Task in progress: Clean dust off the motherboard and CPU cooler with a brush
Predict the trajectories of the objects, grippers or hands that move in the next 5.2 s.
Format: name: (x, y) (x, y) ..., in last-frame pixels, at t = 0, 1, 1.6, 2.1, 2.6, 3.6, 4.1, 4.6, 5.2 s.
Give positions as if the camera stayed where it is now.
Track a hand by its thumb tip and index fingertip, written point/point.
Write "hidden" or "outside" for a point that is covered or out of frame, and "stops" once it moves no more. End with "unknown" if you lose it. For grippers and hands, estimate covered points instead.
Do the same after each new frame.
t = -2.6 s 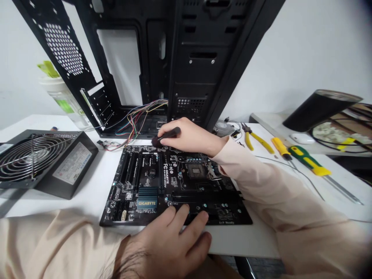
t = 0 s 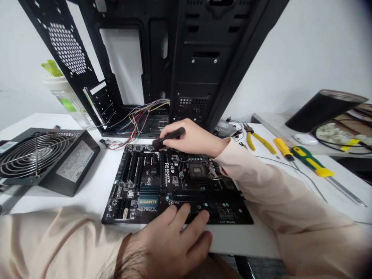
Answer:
black dusting brush: (169, 137) (173, 135) (196, 137) (213, 134) (226, 135) (253, 139) (255, 139) (253, 137) (250, 140)
right hand: (166, 142)/(160, 143) (171, 137)/(166, 137) (197, 145)/(195, 149) (212, 135)/(214, 138) unknown

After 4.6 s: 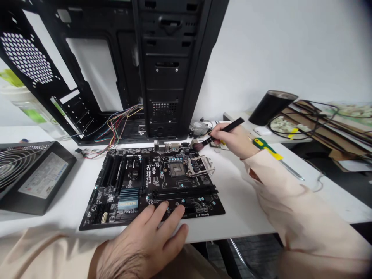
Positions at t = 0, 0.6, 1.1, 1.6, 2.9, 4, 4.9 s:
black dusting brush: (219, 134) (217, 137) (217, 136) (216, 139) (218, 147) (220, 138) (219, 138)
right hand: (212, 136)/(212, 138) (212, 138)/(212, 141) (209, 136)/(211, 141) (208, 139)/(211, 144) (206, 143)/(214, 148) (206, 136)/(214, 143) (205, 138)/(212, 143)

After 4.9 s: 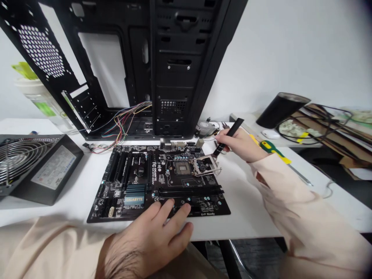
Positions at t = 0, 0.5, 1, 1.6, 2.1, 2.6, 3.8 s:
black dusting brush: (227, 139) (230, 143) (226, 150) (225, 151) (232, 139) (231, 134) (197, 146)
right hand: (213, 138)/(219, 143) (215, 141)/(222, 146) (213, 150)/(222, 154) (213, 150)/(224, 155) (218, 135)/(226, 141) (225, 123)/(226, 131) (198, 146)/(194, 144)

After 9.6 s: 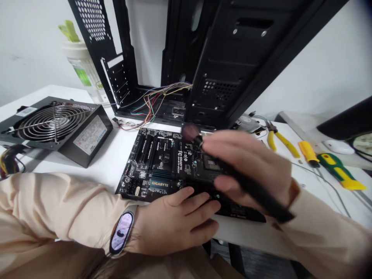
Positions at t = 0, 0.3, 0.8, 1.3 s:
black dusting brush: hidden (273, 144) (226, 154) (226, 166)
left hand: (202, 232)/(216, 225) (202, 235)/(221, 231) (206, 238)/(223, 234) outside/(202, 270)

